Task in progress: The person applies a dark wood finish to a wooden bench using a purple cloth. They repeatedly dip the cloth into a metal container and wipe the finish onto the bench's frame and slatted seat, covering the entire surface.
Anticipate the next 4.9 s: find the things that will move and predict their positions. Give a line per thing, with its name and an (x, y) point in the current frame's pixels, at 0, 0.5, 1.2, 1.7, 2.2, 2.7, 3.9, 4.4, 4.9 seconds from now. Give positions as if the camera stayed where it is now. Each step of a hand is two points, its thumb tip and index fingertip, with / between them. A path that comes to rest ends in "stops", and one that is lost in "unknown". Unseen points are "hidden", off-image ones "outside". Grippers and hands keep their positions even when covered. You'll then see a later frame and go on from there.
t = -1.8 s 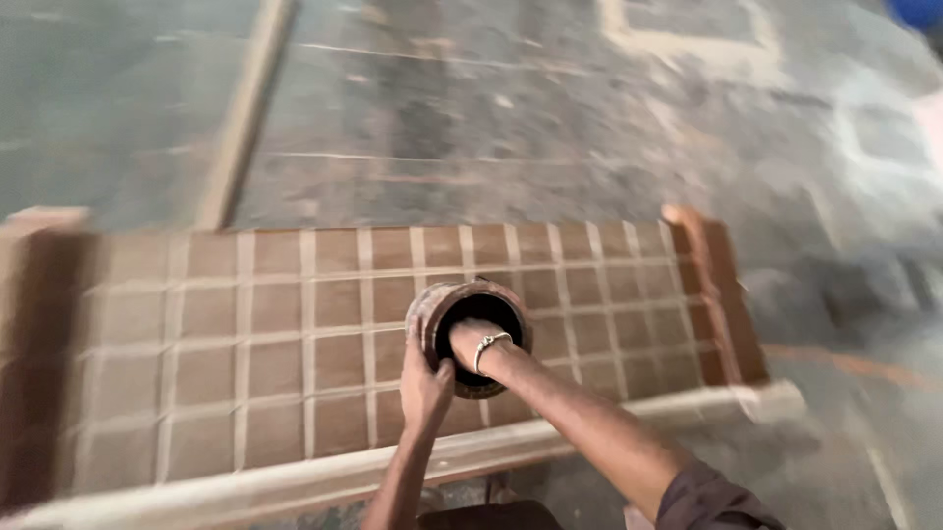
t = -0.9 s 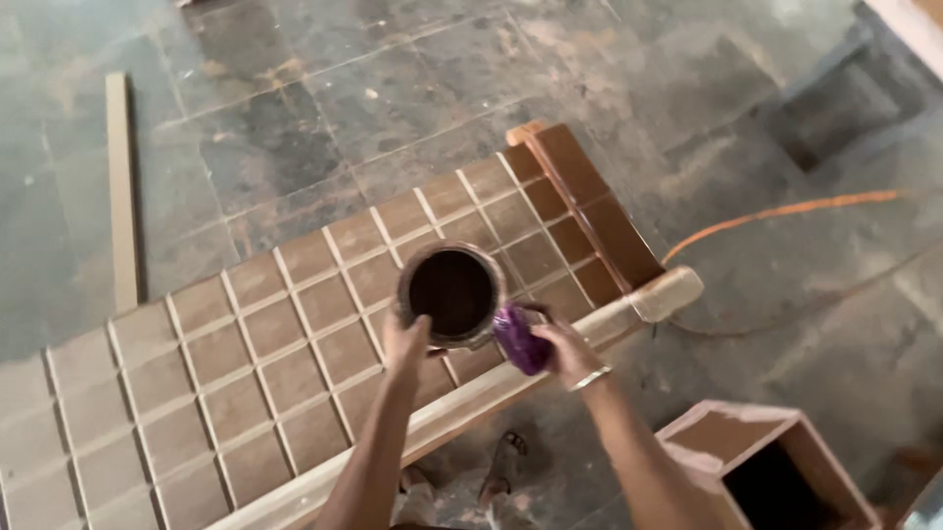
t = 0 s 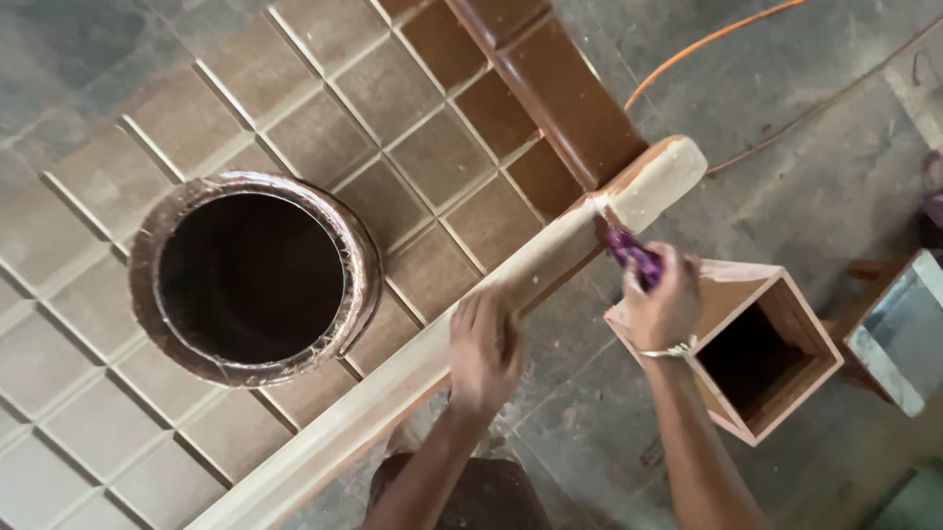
purple cloth: (637, 255) (622, 199) (579, 132) (594, 128) (647, 219) (634, 218) (595, 158) (627, 167) (544, 254)
left hand: (509, 319)/(506, 286) (524, 236)/(517, 194) (525, 233)/(514, 189) (525, 233)/(516, 191) (510, 238)/(500, 197) (504, 236)/(495, 197) (513, 237)/(503, 205) (511, 233)/(504, 198) (489, 230)/(497, 202)
right hand: (629, 262)/(646, 248) (605, 198)/(634, 180) (584, 155)/(574, 134) (606, 155)/(583, 135) (635, 239)/(641, 201) (626, 227)/(653, 197) (614, 180)/(571, 158) (631, 207)/(632, 154) (540, 288)/(536, 256)

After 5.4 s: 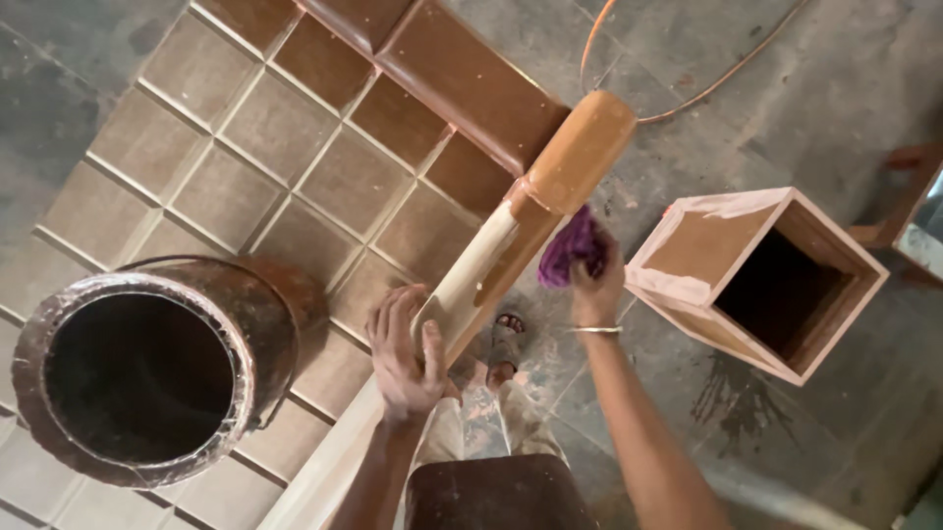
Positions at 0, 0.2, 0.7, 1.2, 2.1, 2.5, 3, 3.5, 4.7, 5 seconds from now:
purple cloth: (572, 247) (536, 286) (442, 382) (405, 366) (339, 220) (328, 183) (375, 110) (471, 325) (490, 192) (412, 357)
stained metal container: (159, 368) (159, 368) (159, 368) (159, 368) (259, 283) (244, 236) (256, 191) (178, 300) stops
left hand: (431, 319)/(417, 286) (430, 325)/(416, 290) (394, 395)/(381, 350) (353, 417)/(342, 391) (322, 289)/(241, 271) (291, 255)/(211, 249) (268, 248)/(203, 242) (315, 394)/(305, 365) (340, 407)/(339, 392) (314, 472)/(307, 461)
right hand: (570, 252)/(584, 222) (543, 284)/(552, 252) (420, 410)/(404, 388) (425, 382)/(390, 357) (361, 215)/(325, 193) (315, 161)/(294, 170) (366, 74)/(335, 65) (468, 333)/(460, 328) (501, 207)/(489, 199) (419, 360)/(413, 349)

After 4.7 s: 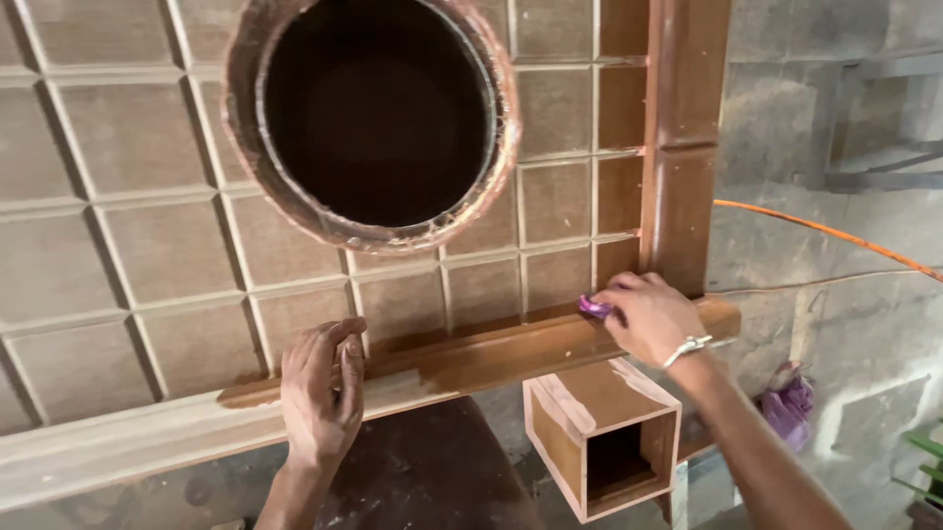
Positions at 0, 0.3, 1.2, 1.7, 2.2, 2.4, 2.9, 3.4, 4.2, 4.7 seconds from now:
purple cloth: (595, 306) (400, 345) (296, 345) outside outside outside outside outside outside outside
left hand: (349, 340)/(354, 324) (219, 366)/(215, 346) outside outside outside outside outside outside outside outside
right hand: (596, 323)/(584, 307) (410, 354)/(404, 338) (298, 356)/(283, 335) outside outside outside outside outside outside outside

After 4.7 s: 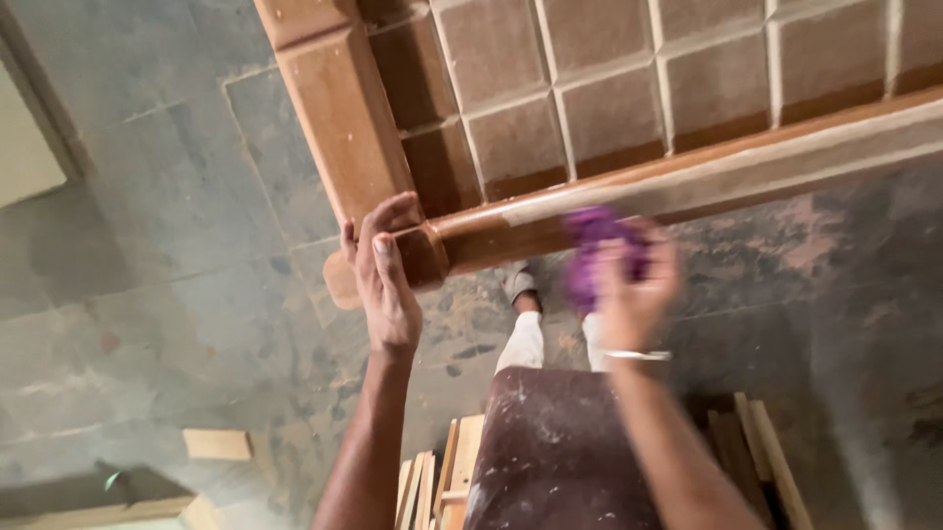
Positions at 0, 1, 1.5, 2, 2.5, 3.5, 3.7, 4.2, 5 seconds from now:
purple cloth: (601, 253) (480, 202) (476, 209) (475, 215) outside outside (780, 184) outside outside
left hand: (377, 237)/(408, 202) (378, 228)/(398, 193) (372, 227)/(395, 192) (402, 223)/(406, 189) (607, 209)/(586, 160) (846, 149)/(825, 107) (884, 120)/(853, 76) (833, 102)/(824, 57) (923, 7)/outside
right hand: (605, 242)/(625, 222) (483, 251)/(443, 203) (484, 243)/(449, 191) (475, 279)/(460, 229) outside outside (741, 194)/(775, 150) outside outside

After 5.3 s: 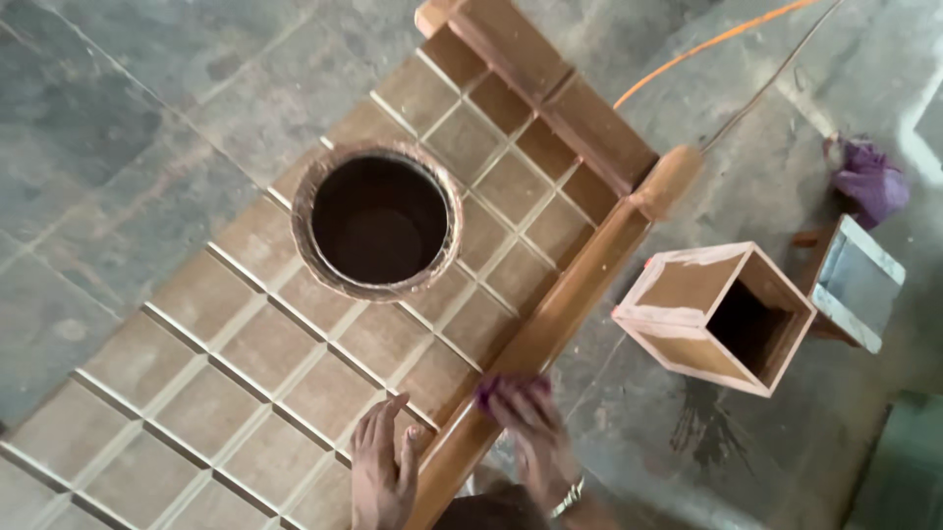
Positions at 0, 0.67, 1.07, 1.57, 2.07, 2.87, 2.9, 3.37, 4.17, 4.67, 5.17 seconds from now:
purple cloth: (508, 390) (670, 127) (547, 77) (462, 167) (365, 270) (221, 272) (218, 272) (270, 343) (339, 435) outside outside
stained metal container: (377, 221) (498, 152) (525, 96) (463, 173) (349, 295) (233, 272) (235, 271) (220, 280) (198, 324) stops
left hand: (414, 428)/(402, 398) (514, 180)/(454, 199) (536, 126)/(479, 124) (479, 209)/(413, 221) (355, 350)/(295, 350) (236, 308)/(187, 332) (237, 308)/(187, 333) (202, 334)/(198, 316) outside outside outside
right hand: (531, 422)/(520, 386) (700, 91)/(653, 112) (562, 71)/(538, 63) (451, 171)/(450, 171) (345, 269)/(354, 261) (227, 293)/(209, 276) (227, 291)/(205, 274) (269, 300)/(261, 295) (364, 434)/(324, 439) outside outside

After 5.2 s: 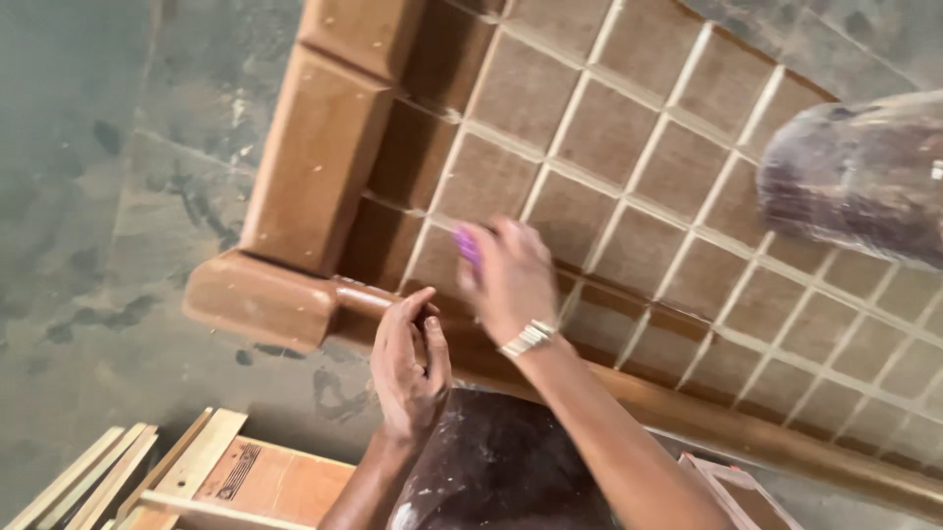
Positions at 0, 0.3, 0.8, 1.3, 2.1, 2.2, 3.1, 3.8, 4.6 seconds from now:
purple cloth: (469, 247) (466, 253) (418, 224) (568, 293) (784, 379) (832, 400) (891, 431) outside (732, 356)
left hand: (428, 316)/(426, 289) (400, 321)/(390, 284) (382, 322)/(363, 285) (421, 316)/(415, 279) (665, 389)/(676, 367) (688, 399)/(698, 380) (724, 431)/(734, 416) (753, 453)/(761, 437) (555, 385)/(556, 358)
right hand: (472, 266)/(477, 230) (462, 265)/(456, 227) (411, 242)/(401, 208) (572, 313)/(566, 282) (767, 381)/(779, 358) (801, 396)/(814, 377) (865, 419)/(875, 413) (917, 450)/outside (737, 375)/(728, 347)

